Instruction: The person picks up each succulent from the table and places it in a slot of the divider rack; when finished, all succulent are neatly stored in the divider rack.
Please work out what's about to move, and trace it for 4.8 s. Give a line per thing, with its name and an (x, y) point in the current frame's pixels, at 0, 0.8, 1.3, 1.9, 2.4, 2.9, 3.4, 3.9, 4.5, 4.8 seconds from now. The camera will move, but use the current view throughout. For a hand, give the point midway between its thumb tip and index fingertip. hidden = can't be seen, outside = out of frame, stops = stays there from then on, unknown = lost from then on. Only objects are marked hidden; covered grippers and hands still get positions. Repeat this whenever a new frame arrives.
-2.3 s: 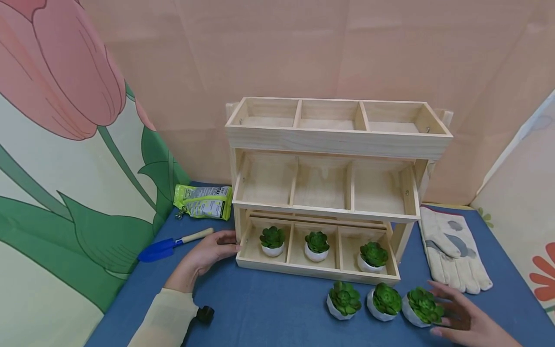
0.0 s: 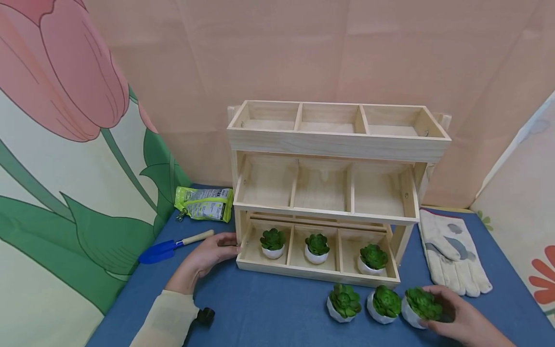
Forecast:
green succulent in white pot: (421, 307) (423, 307) (422, 293) (391, 269) (365, 247) (341, 228) (315, 203) (285, 184) (256, 180) (253, 182)
right hand: (417, 302) (420, 303) (417, 289) (389, 267) (360, 246) (336, 230) (311, 204) (281, 186) (251, 180) (249, 185)

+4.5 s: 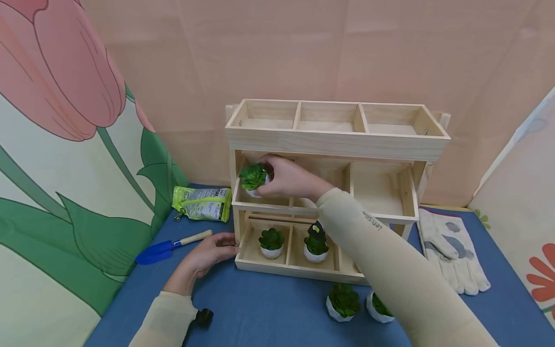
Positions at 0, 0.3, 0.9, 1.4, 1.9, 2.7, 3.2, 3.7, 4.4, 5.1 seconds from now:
right hand: (250, 180) (247, 184) (244, 188) (242, 182) (275, 185) (363, 230) (389, 248) (399, 267) (396, 298) (386, 298)

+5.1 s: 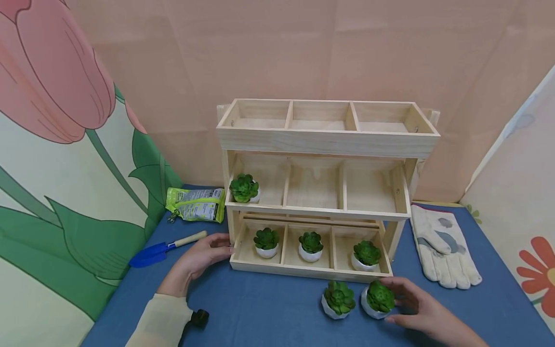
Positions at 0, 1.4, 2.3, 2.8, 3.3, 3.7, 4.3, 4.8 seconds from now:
green succulent in white pot: (378, 300) (378, 301) (380, 301) (384, 292) (379, 277) (374, 248) (345, 192) (326, 176)
right hand: (381, 295) (378, 301) (378, 297) (381, 289) (378, 273) (373, 247) (344, 196) (324, 178)

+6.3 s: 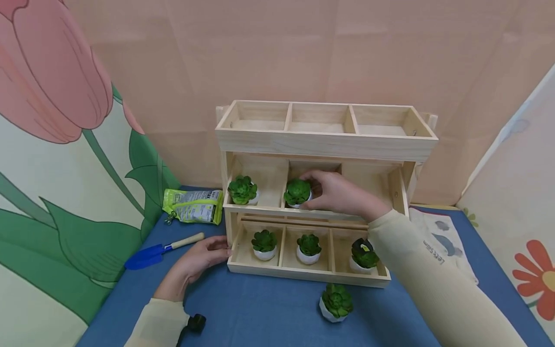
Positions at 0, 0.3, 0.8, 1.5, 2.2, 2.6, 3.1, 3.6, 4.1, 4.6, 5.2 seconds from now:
right hand: (296, 194) (295, 196) (298, 196) (324, 204) (345, 238) (349, 269) (348, 292) (338, 300) (332, 299) stops

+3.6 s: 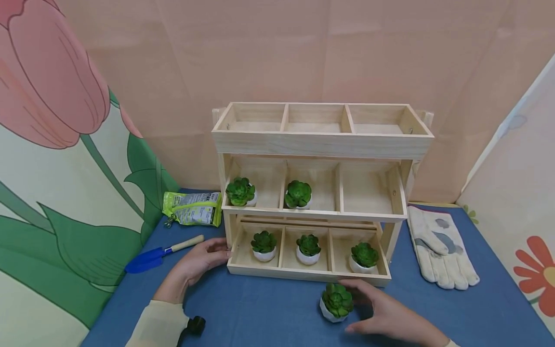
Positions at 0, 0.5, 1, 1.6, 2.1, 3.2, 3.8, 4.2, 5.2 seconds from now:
green succulent in white pot: (336, 303) (336, 303) (337, 303) (337, 303) (341, 300) (348, 272) (364, 232) (370, 201) (362, 186)
right hand: (338, 299) (332, 299) (330, 301) (330, 301) (333, 299) (341, 272) (358, 233) (366, 203) (355, 188)

